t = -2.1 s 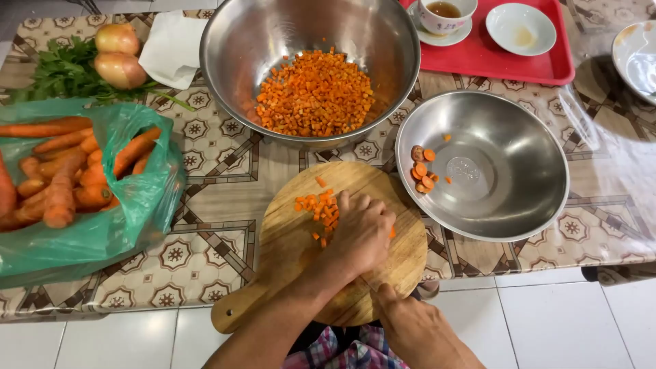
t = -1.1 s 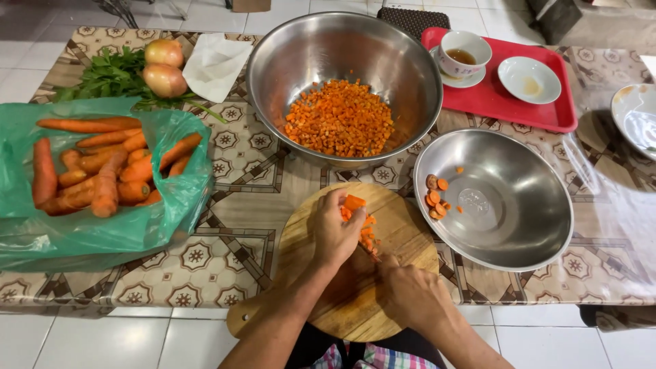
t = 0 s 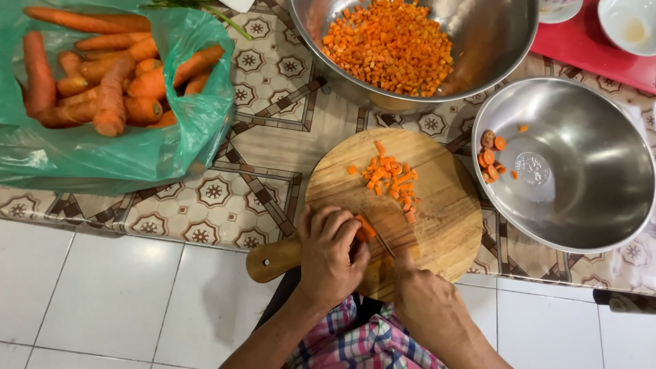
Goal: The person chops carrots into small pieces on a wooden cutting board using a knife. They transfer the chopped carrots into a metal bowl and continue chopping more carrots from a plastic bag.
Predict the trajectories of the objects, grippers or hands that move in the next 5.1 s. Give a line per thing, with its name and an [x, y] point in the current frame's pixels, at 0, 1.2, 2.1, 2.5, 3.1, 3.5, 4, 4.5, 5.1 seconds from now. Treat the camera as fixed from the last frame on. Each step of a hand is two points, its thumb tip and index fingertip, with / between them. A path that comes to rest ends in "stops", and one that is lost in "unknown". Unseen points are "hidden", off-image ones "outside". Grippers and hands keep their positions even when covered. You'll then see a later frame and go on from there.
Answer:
kitchen knife: [384, 244] [372, 230] [374, 235] [381, 242] [370, 237] [398, 261] [412, 244] [399, 238] [402, 246]
short carrot chunk: [364, 229] [367, 229] [363, 231] [363, 232] [365, 231] [364, 229] [382, 230] stops
left hand: [363, 242]/[358, 229] [369, 238]/[360, 227] [364, 241]/[355, 229] [364, 243]/[353, 233] [363, 242]/[355, 233] [348, 234]/[352, 214] [375, 241]/[379, 217] [383, 242]/[379, 235] [378, 243]/[379, 237]
right hand: [412, 283]/[398, 264] [394, 262]/[384, 260] [387, 268]/[384, 274] [401, 276]/[396, 283] [391, 276]/[380, 257] [404, 295]/[409, 305] [424, 281]/[423, 284] [415, 277]/[405, 280] [409, 281]/[414, 291]

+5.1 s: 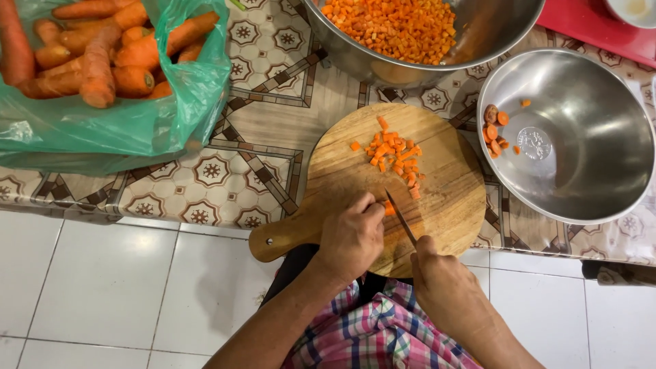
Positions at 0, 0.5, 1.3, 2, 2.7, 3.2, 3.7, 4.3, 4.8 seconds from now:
kitchen knife: [404, 222] [397, 223] [406, 219] [413, 232] [410, 232] [409, 232] [404, 221] [399, 224] [401, 228]
left hand: [379, 220]/[381, 214] [372, 215]/[373, 228] [377, 216]/[379, 211] [377, 212]/[382, 205] [376, 215]/[381, 206] [378, 216]/[380, 210] [377, 214]/[382, 203] [370, 218]/[375, 217] [375, 219]/[379, 207]
right hand: [412, 257]/[417, 266] [426, 269]/[410, 268] [416, 251]/[421, 264] [423, 268]/[430, 274] [423, 268]/[427, 277] [430, 271]/[428, 277] [426, 260]/[414, 268] [405, 257]/[412, 263] [410, 265]/[418, 274]

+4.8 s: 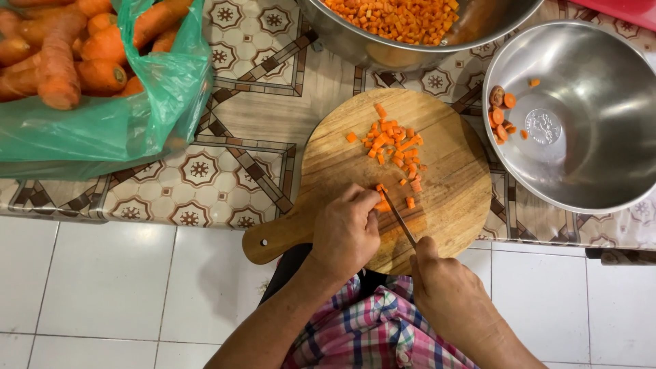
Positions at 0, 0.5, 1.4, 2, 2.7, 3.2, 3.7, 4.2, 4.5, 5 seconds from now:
kitchen knife: [402, 222] [406, 208] [401, 216] [400, 217] [397, 222] [392, 216] [400, 225] [392, 222] [388, 218] [394, 224]
left hand: [374, 213]/[379, 201] [373, 215]/[374, 213] [373, 214]/[376, 212] [372, 214]/[380, 205] [371, 215]/[375, 217] [369, 213]/[376, 211] [373, 214]/[381, 206] [369, 212]/[376, 205] stops
right hand: [413, 261]/[421, 271] [421, 243]/[427, 247] [428, 254]/[426, 261] [418, 255]/[417, 261] [423, 272]/[417, 268] [421, 264]/[404, 267] [416, 271]/[416, 263] [420, 273]/[411, 269] [417, 256]/[398, 260] [419, 268]/[409, 272]

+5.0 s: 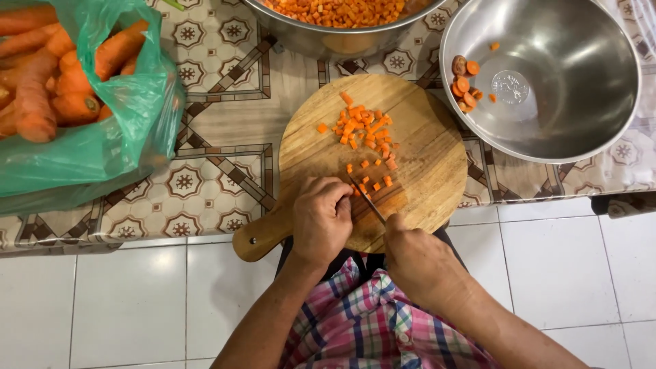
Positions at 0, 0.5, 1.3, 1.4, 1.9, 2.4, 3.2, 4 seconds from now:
kitchen knife: [372, 205] [368, 208] [402, 200] [407, 203] [417, 235] [418, 267] outside outside
round wooden cutting board: [372, 163] [372, 163] [372, 163] [372, 163] [359, 187] [339, 214] [344, 75] [338, 67]
small pile of diced carrot: [365, 129] [365, 129] [365, 129] [365, 129] [352, 157] [327, 160] [315, 19] hidden
left hand: [346, 197]/[351, 191] [348, 197]/[349, 194] [318, 192]/[319, 173] [308, 228]/[294, 178] [256, 253]/[252, 218] [173, 287]/[169, 231] [161, 110]/[168, 74] [156, 98]/[167, 50]
right hand: [402, 244]/[394, 249] [406, 252]/[391, 252] [417, 223]/[423, 228] [417, 226]/[428, 235] [431, 247]/[430, 235] [482, 294]/[450, 268] outside outside

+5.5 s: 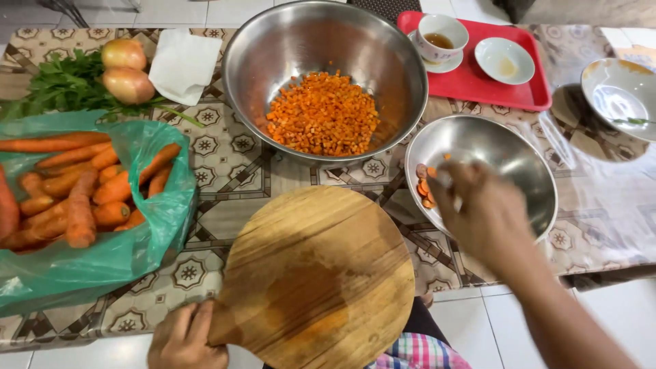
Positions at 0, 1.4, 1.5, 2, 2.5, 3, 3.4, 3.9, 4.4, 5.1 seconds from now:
kitchen knife: hidden hidden hidden hidden hidden [419, 258] [415, 264] [397, 265] [401, 264] [403, 276]
round wooden cutting board: [318, 280] [354, 256] stops
long slender carrot: [81, 208] [82, 207] [102, 199] [117, 235] [320, 266] [337, 267] [357, 269] [344, 271] [340, 271] [339, 264]
left hand: [215, 339]/[210, 300] [127, 235]/[105, 223] [136, 231]/[108, 225] [88, 301]/[97, 275] [284, 308]/[291, 289] [358, 265]/[357, 241] [384, 256]/[391, 249] [380, 252]/[384, 246] [373, 251]/[388, 244] [395, 258]/[388, 255]

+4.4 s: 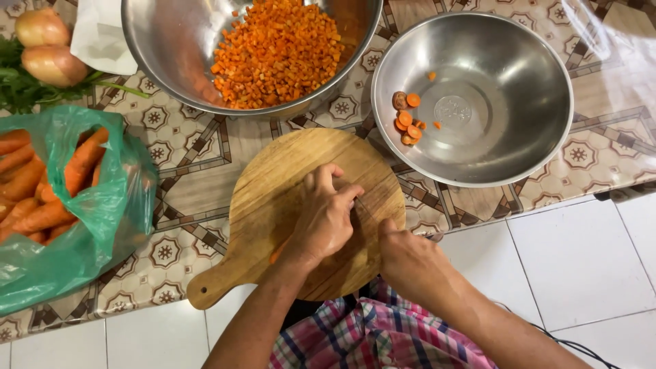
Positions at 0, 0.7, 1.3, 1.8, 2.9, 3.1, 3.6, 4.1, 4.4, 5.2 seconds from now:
kitchen knife: [370, 214] [379, 225] [382, 234] [379, 224] [384, 221] [366, 224] [357, 226] [359, 224] [358, 219] [375, 217]
round carrot end slice: hidden hidden hidden hidden hidden hidden [351, 201] [351, 201] [351, 201] [368, 196]
left hand: [342, 204]/[358, 193] [366, 208]/[359, 205] [367, 213]/[364, 209] [382, 158]/[378, 157] [348, 215]/[345, 198] [349, 213]/[346, 199] [345, 213]/[344, 203] [347, 206]/[344, 205] [347, 204]/[344, 203] [343, 225]/[346, 206]
right hand: [394, 249]/[385, 249] [413, 249]/[404, 253] [411, 245]/[407, 241] [416, 250]/[406, 249] [413, 266]/[405, 260] [400, 277]/[390, 253] [388, 272]/[381, 267] [390, 270]/[379, 265] [389, 263]/[374, 257] [395, 260]/[394, 255]

